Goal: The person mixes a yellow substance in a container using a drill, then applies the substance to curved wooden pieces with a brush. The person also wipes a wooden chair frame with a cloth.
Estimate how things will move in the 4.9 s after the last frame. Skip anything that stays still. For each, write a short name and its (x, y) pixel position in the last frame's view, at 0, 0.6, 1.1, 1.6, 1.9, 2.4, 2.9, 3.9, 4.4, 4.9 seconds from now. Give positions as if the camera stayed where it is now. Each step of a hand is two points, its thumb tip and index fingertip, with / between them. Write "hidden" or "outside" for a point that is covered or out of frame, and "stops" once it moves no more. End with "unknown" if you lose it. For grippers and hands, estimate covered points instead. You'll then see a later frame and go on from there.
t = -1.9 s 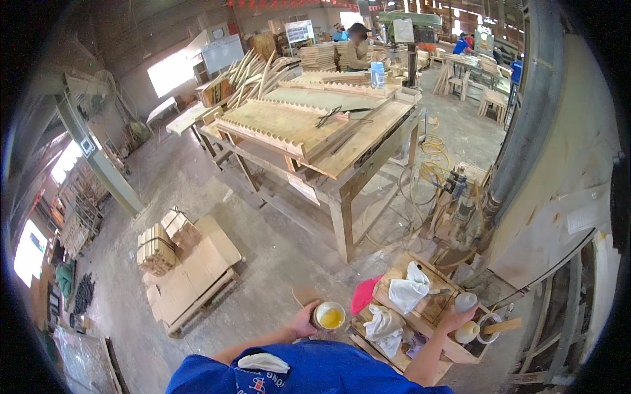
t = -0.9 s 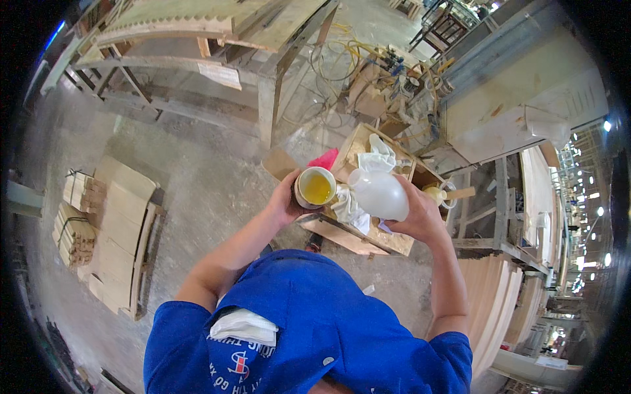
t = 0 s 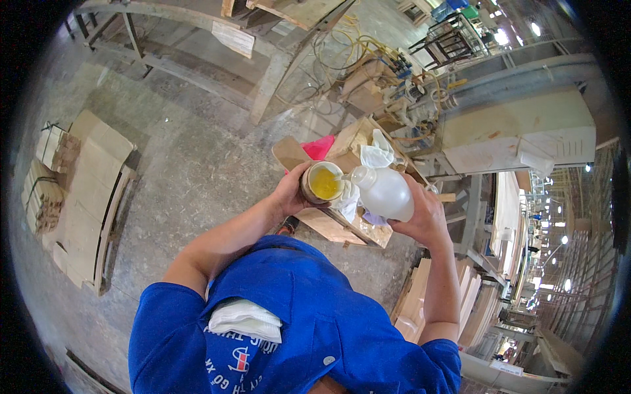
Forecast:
cup of yellow glue: (322, 184) (324, 187) (326, 187) (330, 180) (330, 174) (324, 170) (339, 173) (297, 193) (318, 230) (356, 271)
translucent white plastic bottle: (385, 193) (391, 197) (392, 200) (371, 201) (362, 205) (349, 214) (344, 220) (424, 169) (420, 177) (414, 176)
small flat brown card: (289, 154) (291, 157) (292, 157) (290, 152) (287, 152) (284, 160) (304, 157) (269, 192) (293, 228) (349, 255)
left hand: (311, 162)/(330, 169) (313, 167)/(331, 173) (315, 166)/(331, 175) (311, 160)/(325, 160) (310, 157)/(317, 150) (308, 159)/(311, 147) (328, 160)/(329, 149) (286, 188)/(295, 181) (307, 225)/(317, 217) (354, 259)/(362, 260)
right hand: (394, 221)/(403, 175) (399, 226)/(411, 180) (399, 228)/(412, 182) (357, 230)/(382, 193) (352, 234)/(377, 197) (350, 243)/(369, 205) (343, 252)/(356, 214) (412, 167)/(431, 172) (400, 180)/(407, 177) (360, 281)/(357, 272)

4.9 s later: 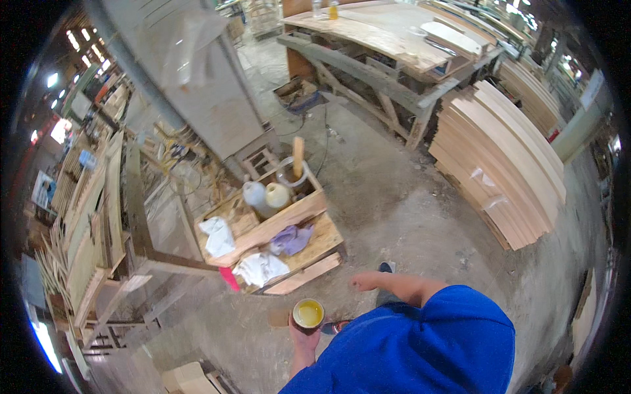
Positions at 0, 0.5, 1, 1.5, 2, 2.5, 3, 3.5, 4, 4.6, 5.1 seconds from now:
cup of yellow glue: (308, 315) (394, 207) (357, 115) (314, 78) (265, 86) (238, 66) (229, 56) (240, 37) (260, 38) (271, 63) (282, 73)
small flat brown card: (279, 318) (372, 194) (330, 114) (295, 77) (251, 88) (226, 69) (220, 57) (235, 34) (260, 32) (276, 57) (284, 67)
left hand: (291, 313)/(301, 303) (382, 197)/(396, 193) (343, 112)/(354, 108) (302, 75)/(314, 73) (257, 86)/(264, 83) (231, 67)/(236, 65) (223, 55)/(227, 54) (239, 35)/(243, 36) (260, 34)/(263, 37) (275, 59)/(277, 64) (284, 70)/(287, 73)
right hand: (357, 291)/(350, 286) (431, 219)/(427, 214) (409, 152)/(408, 150) (378, 133)/(379, 135) (296, 78)/(293, 79) (295, 70)/(296, 72) (265, 70)/(267, 72) (273, 54)/(274, 55) (267, 67)/(267, 68) (288, 91)/(283, 97) (303, 102)/(297, 108)

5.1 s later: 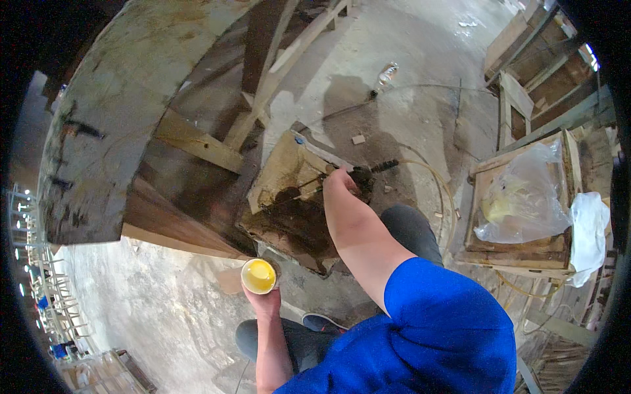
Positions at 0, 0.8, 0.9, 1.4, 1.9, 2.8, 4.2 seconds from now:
cup of yellow glue: (259, 276) (286, 244) (285, 239) (290, 223) (294, 223) (300, 232) (293, 238)
pneumatic drill with mixing bit: (353, 174) (373, 107) (365, 103) (369, 123) (332, 141) (305, 150) (291, 155)
small flat brown card: (231, 281) (250, 256) (251, 254) (256, 236) (260, 234) (266, 239) (261, 238)
left hand: (248, 273)/(252, 260) (261, 246)/(271, 235) (262, 243)/(272, 232) (269, 225)/(278, 214) (273, 224)/(284, 213) (281, 229)/(295, 222) (274, 231)/(281, 225)
right hand: (344, 163)/(353, 184) (358, 99)/(352, 99) (388, 83)/(351, 83) (426, 111)/(350, 103) (349, 130)/(303, 133) (304, 143)/(282, 148) (282, 160)/(280, 172)

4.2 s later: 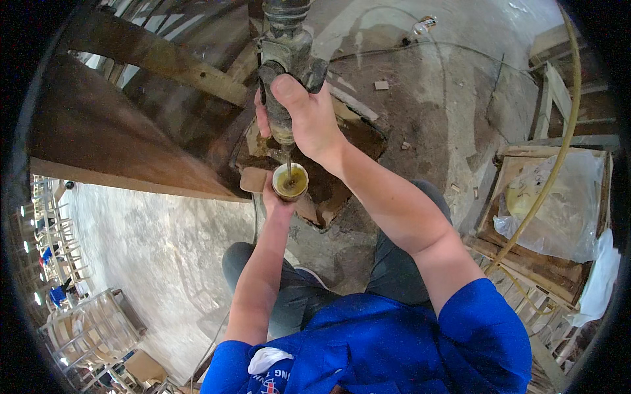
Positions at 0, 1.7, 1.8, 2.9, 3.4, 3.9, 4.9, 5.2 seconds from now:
pneumatic drill with mixing bit: (282, 79) (285, 85) (284, 84) (276, 89) (277, 91) (275, 88) (264, 95) (267, 93)
right hand: (260, 80)/(261, 98) (275, 65)/(258, 93) (277, 63)/(258, 92) (265, 80)/(252, 103) (265, 81)/(252, 105) (248, 94)/(254, 105) (236, 110)/(244, 115) (242, 109)/(246, 115)

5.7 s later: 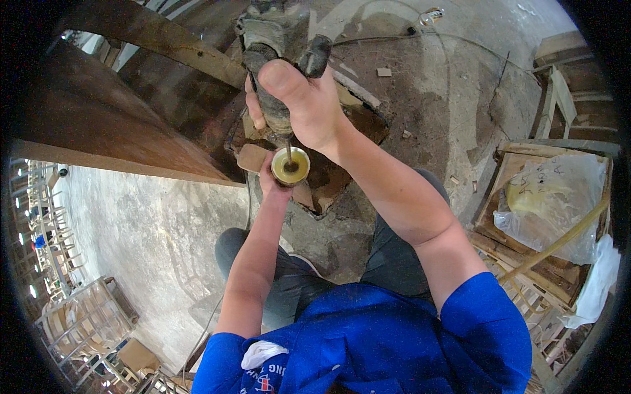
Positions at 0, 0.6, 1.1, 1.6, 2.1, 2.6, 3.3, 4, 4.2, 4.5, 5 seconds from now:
pneumatic drill with mixing bit: (273, 61) (280, 58) (278, 58) (276, 61) (281, 59) (280, 61) (269, 72) (263, 84) (257, 84) (265, 78) (268, 75)
right hand: (247, 70)/(250, 83) (254, 68)/(257, 80) (249, 73)/(252, 87) (247, 75)/(249, 84) (259, 71)/(257, 81) (254, 72)/(257, 84) (244, 89)/(240, 92) (233, 114)/(232, 98) (232, 113)/(231, 97) (238, 108)/(236, 95) (241, 107)/(236, 94)

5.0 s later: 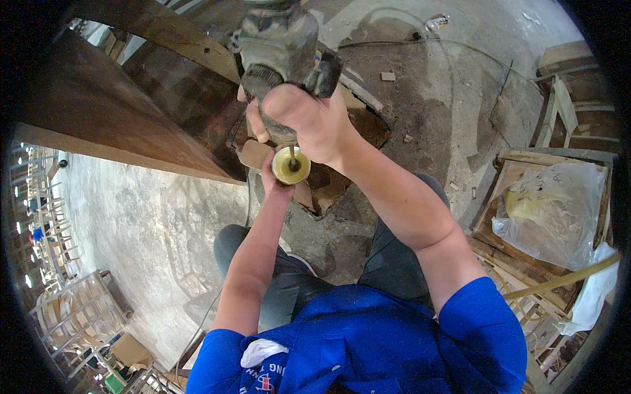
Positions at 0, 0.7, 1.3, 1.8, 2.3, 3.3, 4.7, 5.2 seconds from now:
cup of yellow glue: (291, 165) (296, 168) (294, 168) (294, 167) (295, 168) (301, 165) stops
pneumatic drill with mixing bit: (276, 73) (270, 79) (275, 78) (278, 75) (276, 74) (308, 73) (311, 79) (315, 78)
right hand: (248, 102)/(243, 91) (248, 106)/(240, 95) (245, 110)/(250, 102) (245, 106)/(247, 95) (243, 105)/(247, 96) (315, 81)/(266, 80) (339, 75)/(266, 79) (353, 63)/(275, 79)

